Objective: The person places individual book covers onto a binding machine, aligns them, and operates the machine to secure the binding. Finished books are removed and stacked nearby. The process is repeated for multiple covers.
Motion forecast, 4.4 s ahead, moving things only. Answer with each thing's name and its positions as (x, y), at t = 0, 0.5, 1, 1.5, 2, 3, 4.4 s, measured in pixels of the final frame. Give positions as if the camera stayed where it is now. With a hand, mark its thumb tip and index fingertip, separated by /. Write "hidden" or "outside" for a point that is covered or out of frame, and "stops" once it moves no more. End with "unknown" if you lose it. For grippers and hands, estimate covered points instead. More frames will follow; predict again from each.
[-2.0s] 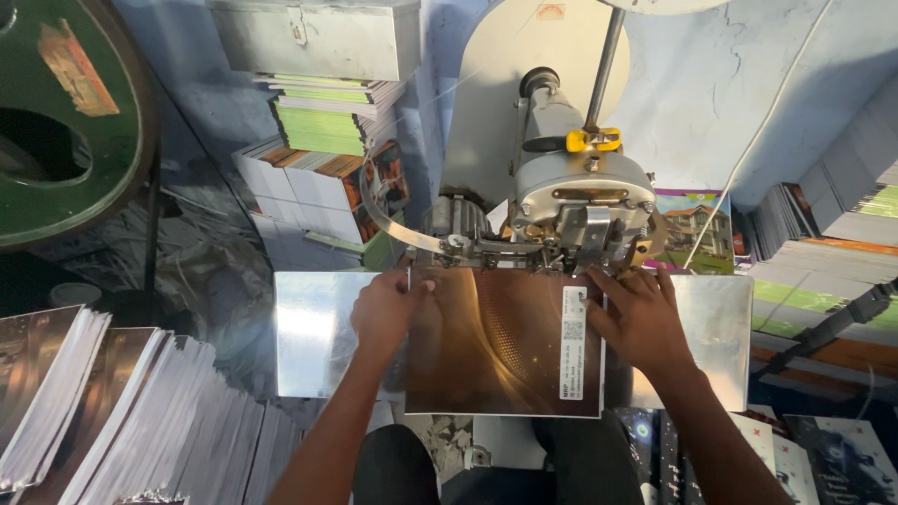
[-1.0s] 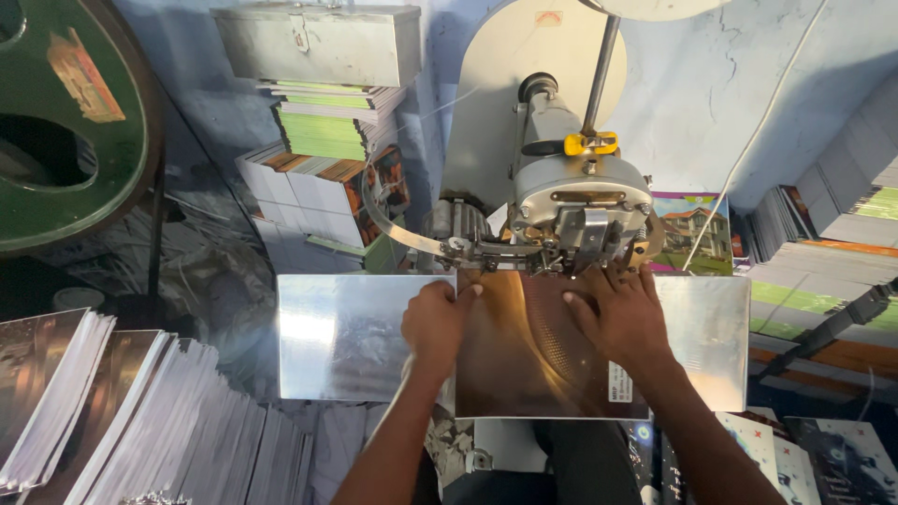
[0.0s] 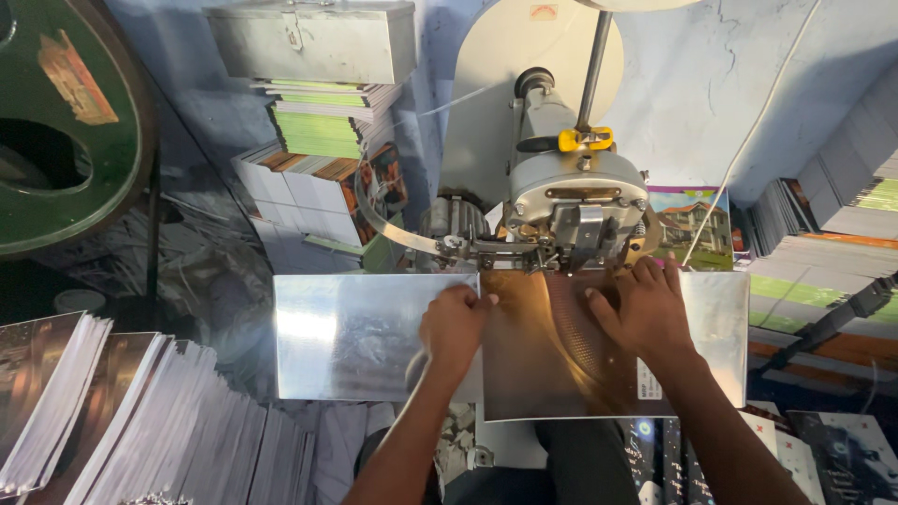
brown noteX notebook: (577, 344) (616, 345) (630, 346) (630, 345) (636, 346) (808, 358) (853, 367)
left hand: (492, 298)/(476, 313) (529, 302)/(509, 320) (543, 301)/(522, 320) (544, 301)/(523, 320) (547, 312)/(531, 323) (790, 370)/(766, 354) (760, 344)/(759, 322)
right hand: (591, 298)/(614, 266) (575, 298)/(591, 272) (587, 300)/(602, 272) (586, 298)/(597, 265) (639, 325)/(637, 264) (830, 385)/(812, 349) outside

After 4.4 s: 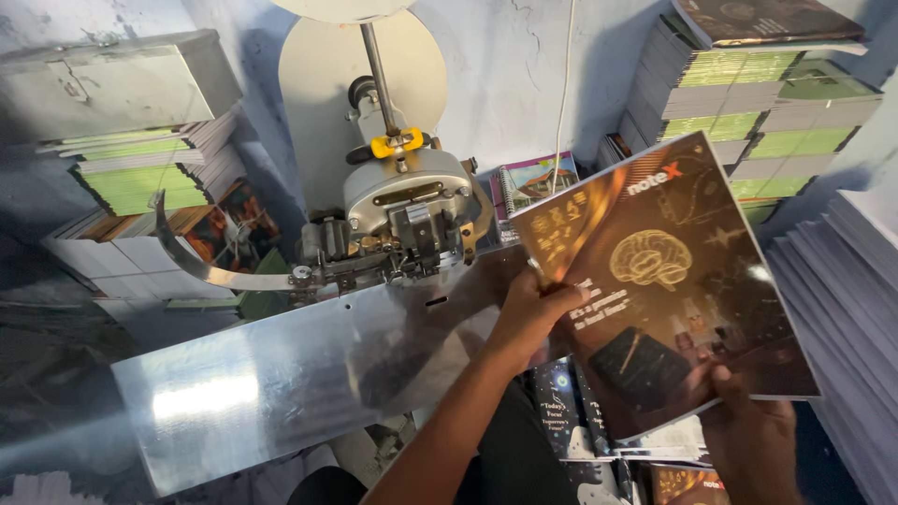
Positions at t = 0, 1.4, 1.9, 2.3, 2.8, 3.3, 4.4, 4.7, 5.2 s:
brown noteX notebook: (665, 288) (377, 475) stops
left hand: (581, 292)/(582, 271) (524, 319)/(523, 300) (468, 334)/(459, 310) (370, 358)/(360, 336) (263, 401)/(254, 376) (157, 444)/(141, 417) outside outside outside
right hand: (721, 375)/(716, 379) (650, 368)/(701, 358) (550, 348)/(570, 299) (454, 362)/(453, 315) (357, 374)/(339, 336) (285, 360)/(269, 313) (277, 363)/(263, 316) (279, 362)/(263, 315) (236, 432)/(233, 388)

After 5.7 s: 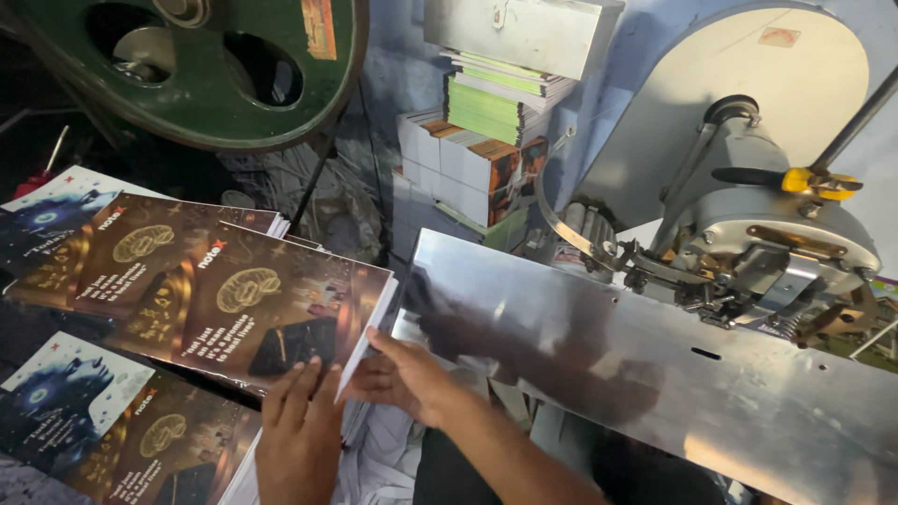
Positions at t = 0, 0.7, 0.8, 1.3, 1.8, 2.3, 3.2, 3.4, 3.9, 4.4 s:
brown noteX notebook: (250, 309) (381, 338) (419, 339) (538, 352) (565, 372) (584, 375) (609, 374) (595, 371) (549, 368) (476, 312)
left hand: (342, 392)/(334, 368) (415, 406)/(409, 388) (420, 385)/(418, 365) (481, 305)/(485, 233) (506, 325)/(512, 279) (521, 322)/(528, 279) (465, 296)/(459, 283) (442, 324)/(445, 323) (414, 388)/(418, 367) (370, 363)/(377, 336)
right hand: (374, 333)/(359, 351) (456, 367)/(445, 354) (486, 372)/(471, 353) (561, 382)/(545, 363) (591, 406)/(575, 387) (607, 408)/(592, 389) (630, 401)/(621, 367) (630, 399)/(618, 364) (612, 391)/(596, 365) (589, 426)/(580, 366)

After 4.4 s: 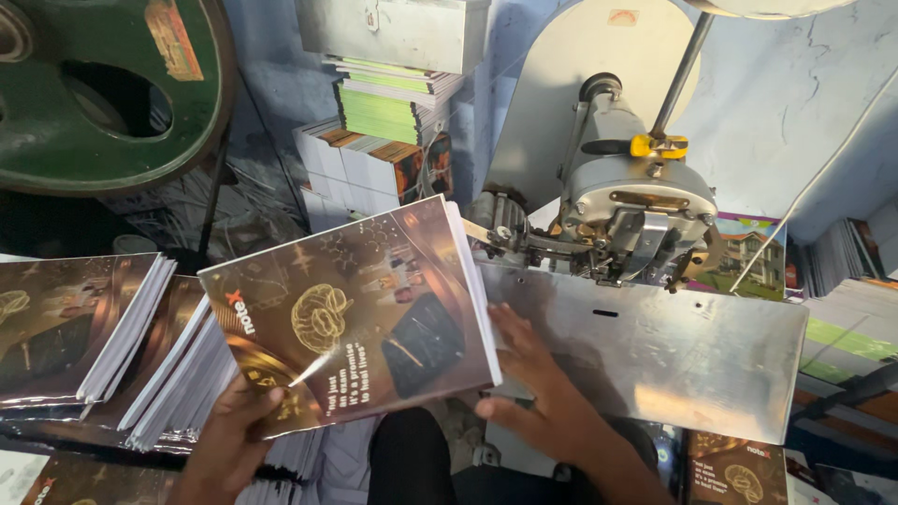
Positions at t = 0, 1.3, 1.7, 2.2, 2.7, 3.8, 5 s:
brown noteX notebook: (351, 317) (350, 276) (381, 303) (420, 320) (471, 328) (549, 338) (578, 349)
left hand: (279, 389)/(286, 360) (247, 268)/(262, 247) (302, 255)/(308, 249) (357, 261)/(345, 272) (410, 266)/(388, 274) (486, 277)/(464, 272) (513, 284)/(488, 286)
right hand: (483, 401)/(471, 348) (453, 305)/(435, 295) (471, 280)/(466, 295) (506, 281)/(518, 301) (564, 289)/(576, 306) (644, 304)/(660, 270) (656, 314)/(670, 278)

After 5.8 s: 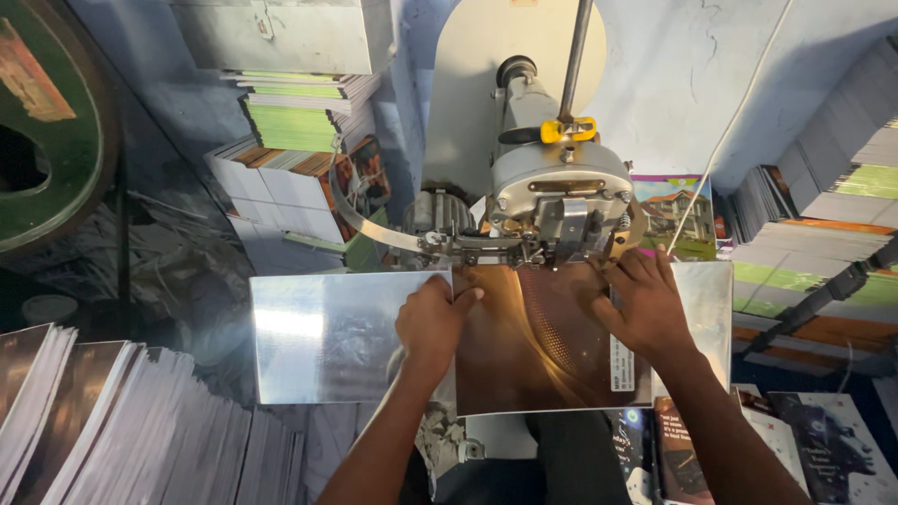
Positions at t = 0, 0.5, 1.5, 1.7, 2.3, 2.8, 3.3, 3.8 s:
brown noteX notebook: (551, 338) (573, 339) (608, 329) (609, 328) (637, 335) (700, 330) (851, 343) outside
left hand: (480, 292)/(447, 307) (503, 291)/(469, 299) (533, 310)/(532, 283) (534, 311)/(531, 284) (541, 317)/(540, 284) (601, 354)/(580, 332) (741, 339)/(715, 346) (786, 360)/(788, 347)
right hand: (595, 302)/(597, 261) (585, 293)/(598, 266) (580, 298)/(600, 265) (580, 299)/(597, 268) (635, 315)/(627, 258) (679, 318)/(681, 265) (776, 354)/(765, 333) (776, 418)/(806, 361)

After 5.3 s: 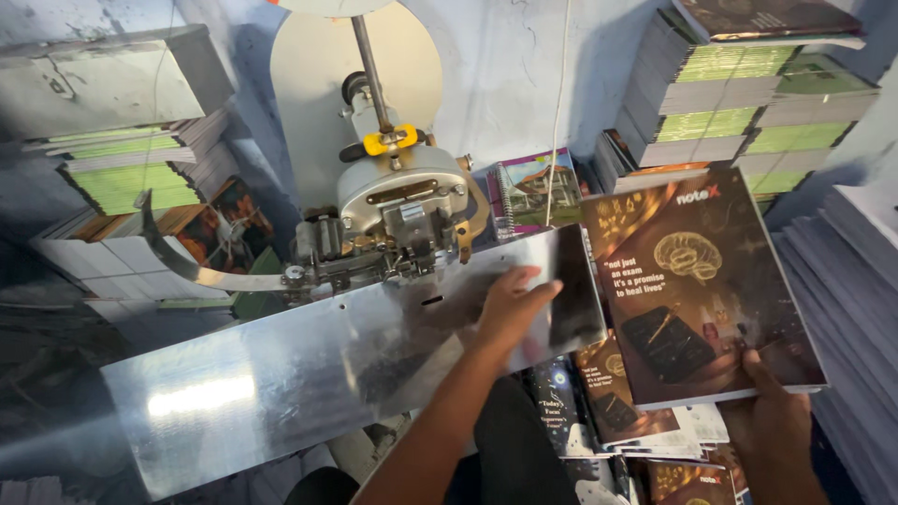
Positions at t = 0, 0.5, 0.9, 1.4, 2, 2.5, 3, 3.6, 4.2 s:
brown noteX notebook: (699, 285) (686, 325) (655, 410) (655, 410) (655, 410) hidden hidden hidden hidden
left hand: (554, 286)/(542, 270) (544, 302)/(539, 290) (546, 305)/(541, 290) (540, 312)/(534, 290) (441, 341)/(429, 318) (345, 363)/(329, 336) (187, 429)/(151, 401) outside outside
right hand: (743, 363)/(740, 356) (705, 389)/(709, 368) (687, 422)/(694, 416) (635, 333)/(683, 308) (487, 338)/(492, 288) (395, 359)/(385, 314) (327, 358)/(311, 312) (317, 361)/(301, 313) (318, 360)/(305, 315)

